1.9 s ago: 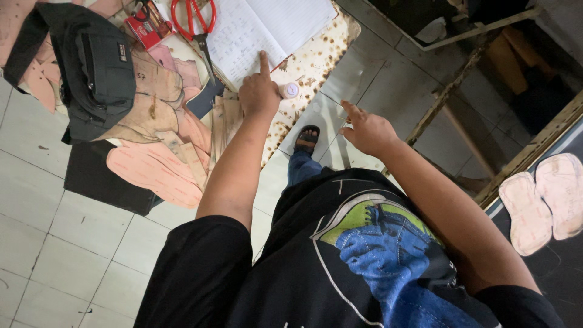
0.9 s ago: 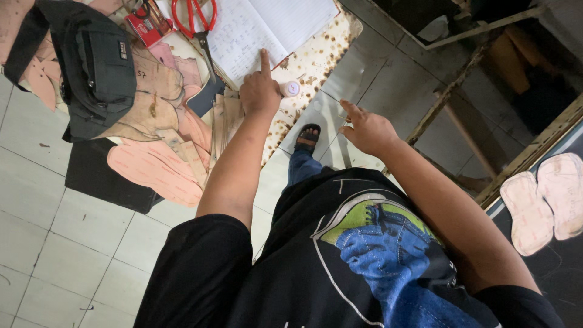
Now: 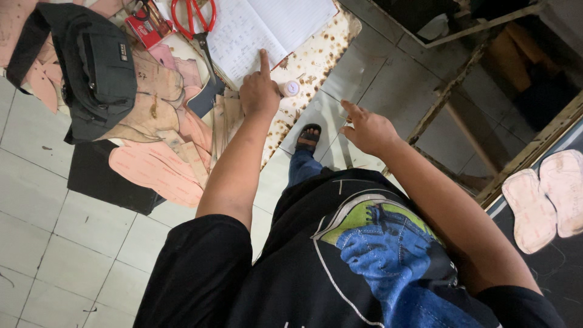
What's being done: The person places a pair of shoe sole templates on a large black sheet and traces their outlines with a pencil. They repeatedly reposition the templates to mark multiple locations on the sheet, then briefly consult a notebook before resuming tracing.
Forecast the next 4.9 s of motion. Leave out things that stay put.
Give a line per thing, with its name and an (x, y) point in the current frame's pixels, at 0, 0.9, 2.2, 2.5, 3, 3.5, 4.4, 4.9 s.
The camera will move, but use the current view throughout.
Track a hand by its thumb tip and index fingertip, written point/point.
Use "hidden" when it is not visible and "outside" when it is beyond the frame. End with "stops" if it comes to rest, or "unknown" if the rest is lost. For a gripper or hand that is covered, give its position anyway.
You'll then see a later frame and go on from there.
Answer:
left hand: (272, 83)/(260, 50) (267, 89)/(260, 53) (273, 92)/(264, 58) (272, 91)/(264, 57) (270, 90)/(264, 56) (272, 85)/(265, 54) (443, 252)/(464, 240) (447, 248)/(468, 238)
right hand: (342, 130)/(345, 100) (342, 131)/(345, 101) (341, 132)/(345, 103) (342, 132)/(345, 102) (344, 132)/(347, 102) (371, 126)/(378, 104) (479, 270)/(500, 265) (496, 254)/(507, 257)

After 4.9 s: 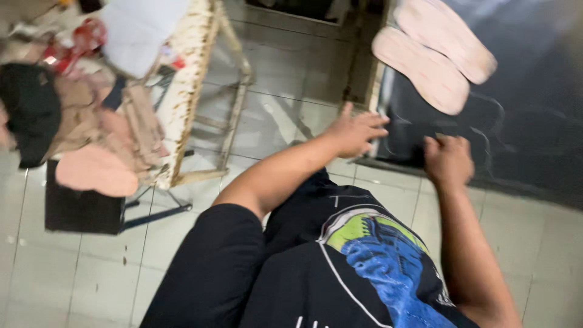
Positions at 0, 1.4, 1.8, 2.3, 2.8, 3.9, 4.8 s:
pink joined pair of shoe sole templates: (435, 55) (438, 56) (435, 58) (437, 72) (541, 142) (458, 47) (460, 49)
thin yellow pencil: hidden (461, 109) (460, 113) (459, 119) hidden (512, 86) (507, 94)
left hand: (369, 149)/(385, 132) (369, 97)/(387, 66) (365, 95)/(377, 64) (383, 85)/(387, 51) (397, 118)/(396, 87) (396, 79)/(395, 57) (395, 82)/(398, 61)
right hand: (426, 139)/(442, 140) (436, 109)/(463, 100) (430, 107)/(455, 102) (440, 118)/(460, 116) (533, 186)/(542, 182) (492, 92)/(497, 79) (488, 101)/(499, 87)

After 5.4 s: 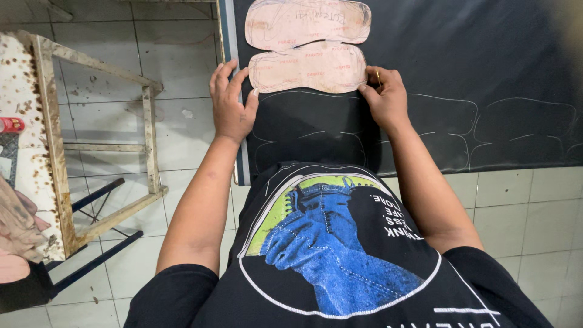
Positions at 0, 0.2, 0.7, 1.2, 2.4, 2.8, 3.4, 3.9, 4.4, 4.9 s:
thin yellow pencil: (377, 76) (376, 74) (378, 78) (379, 78) (369, 62) hidden hidden hidden hidden (392, 14)
left hand: (254, 94)/(247, 72) (253, 94)/(247, 72) (253, 93)/(246, 72) (254, 94)/(249, 75) (313, 93)/(307, 84) (326, 110)/(326, 92) (318, 108)/(318, 100) (322, 92)/(319, 77) (321, 95)/(317, 83) (318, 104)/(319, 89)
right hand: (361, 87)/(369, 69) (361, 87)/(368, 69) (361, 88)/(369, 71) (362, 89)/(369, 71) (354, 67)/(361, 61) (261, 80)/(261, 76) (254, 60)/(256, 59) (270, 45)/(274, 44) outside (385, 14)/(386, 12)

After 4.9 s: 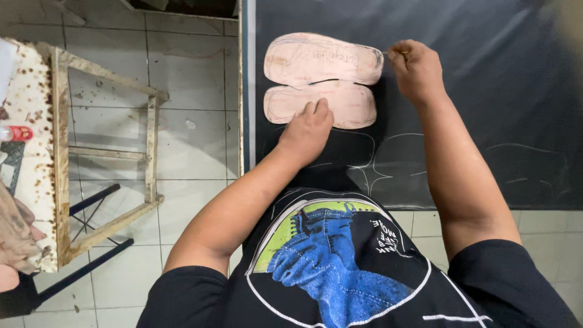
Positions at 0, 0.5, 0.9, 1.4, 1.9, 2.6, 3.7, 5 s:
pink joined pair of shoe sole templates: (322, 81) (322, 81) (322, 81) (322, 81) (322, 81) (322, 81) (322, 81) (441, 93)
thin yellow pencil: (395, 52) (366, 81) (383, 117) hidden hidden (322, 82) (388, 94) (483, 117)
left hand: (323, 129)/(325, 115) (323, 127)/(325, 115) (322, 122)/(322, 117) (325, 95)/(316, 107) (319, 88)/(318, 103) (309, 120)/(320, 110) (309, 122)/(319, 104) (376, 127)/(372, 103)
right hand: (389, 51)/(390, 50) (363, 83)/(364, 80) (380, 117)/(381, 114) (337, 128)/(337, 123) (285, 135)/(279, 129) (328, 81)/(326, 80) (383, 94)/(382, 92) (468, 120)/(474, 110)

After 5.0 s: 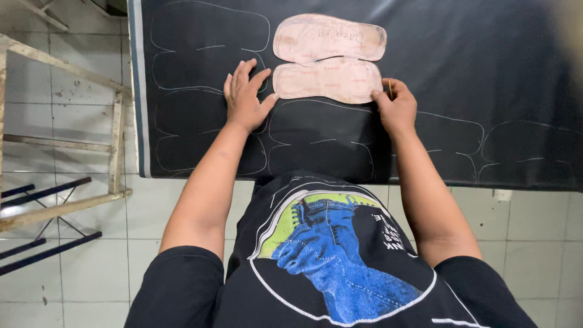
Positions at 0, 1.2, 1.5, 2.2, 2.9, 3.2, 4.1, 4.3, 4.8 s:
thin yellow pencil: (391, 88) (393, 96) (392, 95) (394, 96) hidden hidden hidden hidden (396, 20)
left hand: (276, 97)/(268, 73) (277, 97)/(271, 79) (277, 96)/(272, 78) (278, 96)/(274, 77) (323, 95)/(310, 84) (318, 107)/(317, 92) (325, 92)/(316, 74) (322, 96)/(325, 83) (313, 102)/(323, 85)
right hand: (376, 92)/(383, 83) (378, 99)/(384, 86) (377, 98)/(383, 85) (378, 99)/(384, 86) (331, 58)/(333, 57) (270, 71)/(273, 70) (279, 37)/(283, 36) (284, 10)/(288, 7) (389, 19)/(391, 20)

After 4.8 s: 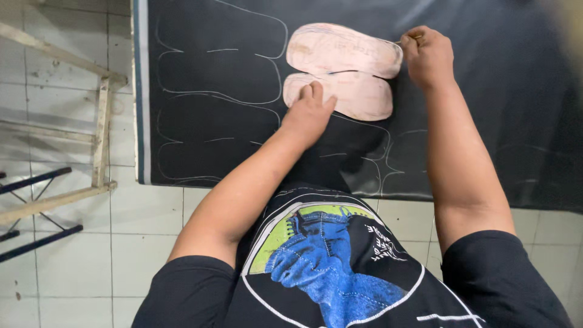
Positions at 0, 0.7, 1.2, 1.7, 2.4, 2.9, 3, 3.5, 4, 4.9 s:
pink joined pair of shoe sole templates: (342, 72) (342, 72) (342, 72) (342, 72) (342, 72) (342, 72) (342, 72) (352, 77) (465, 105) (463, 93)
thin yellow pencil: (410, 39) (391, 83) hidden hidden (342, 73) (376, 71) (380, 75) (392, 110) (503, 144) (489, 122)
left hand: (322, 112)/(333, 96) (318, 112)/(331, 96) (325, 96)/(326, 96) (325, 69)/(323, 92) (317, 104)/(324, 96) (315, 103)/(322, 96) (313, 104)/(321, 96) (305, 106)/(312, 84) (308, 106)/(300, 83) (388, 120)/(388, 100)
right hand: (404, 37)/(405, 37) (391, 83)/(390, 83) (359, 115)/(361, 113) (295, 108)/(294, 104) (353, 69)/(351, 70) (374, 67)/(374, 69) (386, 72)/(383, 73) (385, 114)/(384, 117) (482, 143)/(495, 139) (472, 126)/(480, 123)

